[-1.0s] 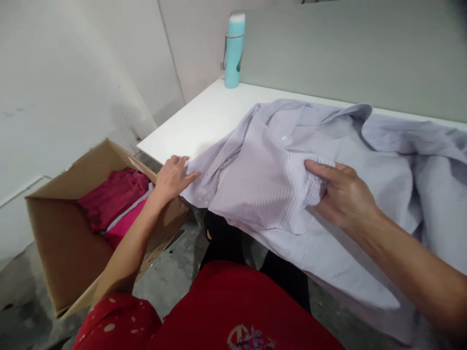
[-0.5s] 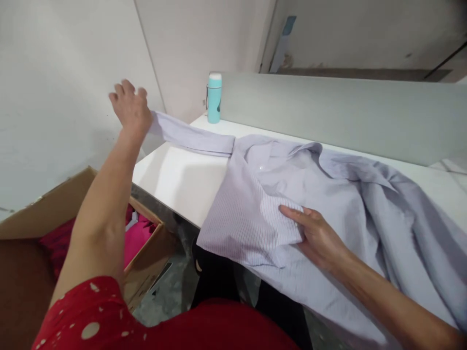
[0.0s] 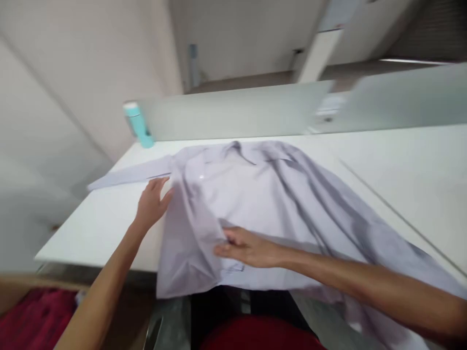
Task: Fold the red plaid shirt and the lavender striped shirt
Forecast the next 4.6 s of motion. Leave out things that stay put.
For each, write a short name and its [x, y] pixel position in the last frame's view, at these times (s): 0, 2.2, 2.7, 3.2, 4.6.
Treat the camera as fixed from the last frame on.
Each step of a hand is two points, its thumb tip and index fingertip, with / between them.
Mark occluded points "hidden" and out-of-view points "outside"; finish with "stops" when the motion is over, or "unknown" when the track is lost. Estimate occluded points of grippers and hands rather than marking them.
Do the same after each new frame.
lavender striped shirt: [244, 206] [259, 206] [254, 209] [239, 211] [237, 201]
left hand: [174, 189]/[173, 178] [191, 199]/[196, 198] [138, 208]/[139, 205] [236, 281]/[217, 254] unknown

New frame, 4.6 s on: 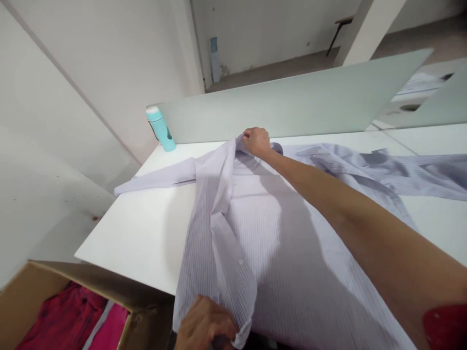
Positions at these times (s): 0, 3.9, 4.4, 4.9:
lavender striped shirt: [266, 214] [261, 215] [264, 215] [274, 219]
right hand: [246, 139]/[242, 141] [249, 130]/[250, 134] [249, 137]/[249, 136] [275, 169]/[266, 165]

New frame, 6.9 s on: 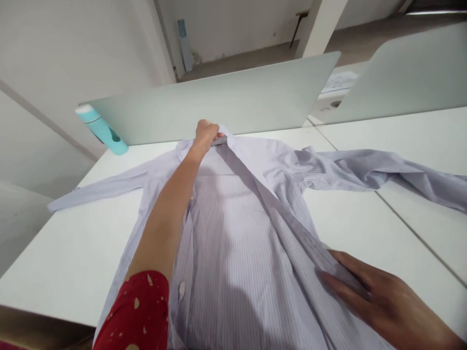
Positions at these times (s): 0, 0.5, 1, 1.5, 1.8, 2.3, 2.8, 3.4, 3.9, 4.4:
lavender striped shirt: [226, 219] [228, 219] [229, 218] [223, 219] [220, 216] [216, 216] [215, 216] [216, 214] [219, 210] [215, 208]

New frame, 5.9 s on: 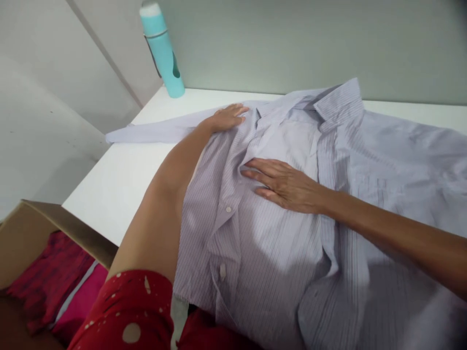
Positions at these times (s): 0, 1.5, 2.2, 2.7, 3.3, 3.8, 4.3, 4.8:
lavender striped shirt: [292, 194] [277, 215] [281, 204] [282, 222] [282, 219] [282, 228] [277, 202] [277, 199]
left hand: [242, 122]/[248, 110] [220, 165]/[213, 173] [218, 181]/[208, 187] [191, 217]/[193, 216] [179, 212]/[177, 218] [231, 255]/[222, 233] [229, 248]/[231, 236] [223, 244]/[230, 233]
right hand: [255, 190]/[240, 173] [285, 202]/[266, 176] [212, 133]/[214, 127] [216, 144]/[215, 129] [228, 230]/[220, 226] [288, 162]/[276, 164] [251, 117]/[264, 113] [253, 117]/[266, 110]

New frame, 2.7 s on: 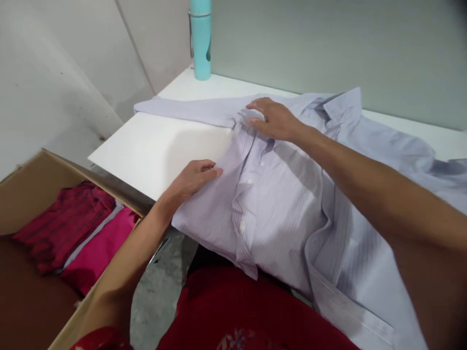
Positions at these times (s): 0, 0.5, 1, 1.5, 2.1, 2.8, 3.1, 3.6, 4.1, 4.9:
lavender striped shirt: [296, 185] [295, 183] [294, 190] [288, 176] [288, 175] [289, 173] [294, 174] stops
left hand: [224, 171]/[221, 174] [205, 172]/[202, 179] [250, 208]/[243, 192] [247, 205]/[250, 195] [242, 202]/[249, 193] [239, 195]/[246, 198] [272, 211]/[276, 215] [271, 215]/[280, 212] [269, 220]/[278, 212] [274, 222]/[282, 211]
right hand: [245, 120]/[243, 109] [248, 191]/[238, 190] [307, 138]/[294, 142] [273, 105]/[283, 104] [274, 106]/[285, 103] [295, 97]/[296, 97] [313, 99]/[313, 101] [278, 118]/[281, 114] [315, 111]/[310, 114] [275, 111]/[279, 109]

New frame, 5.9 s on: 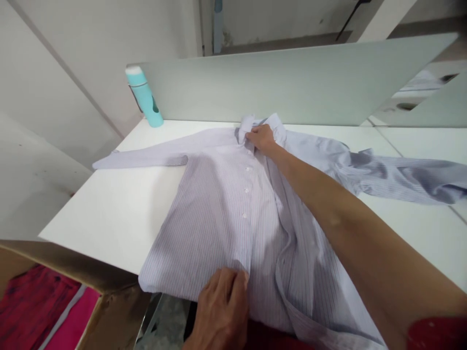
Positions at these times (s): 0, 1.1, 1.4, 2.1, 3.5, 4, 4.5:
lavender striped shirt: [259, 199] [258, 197] [261, 197] [269, 210] [263, 212] [263, 209] [252, 196]
left hand: [233, 287]/[248, 276] [237, 314]/[249, 303] outside/[266, 327] [159, 287]/[178, 269] [231, 321]/[227, 325] outside [214, 154]/[215, 157]

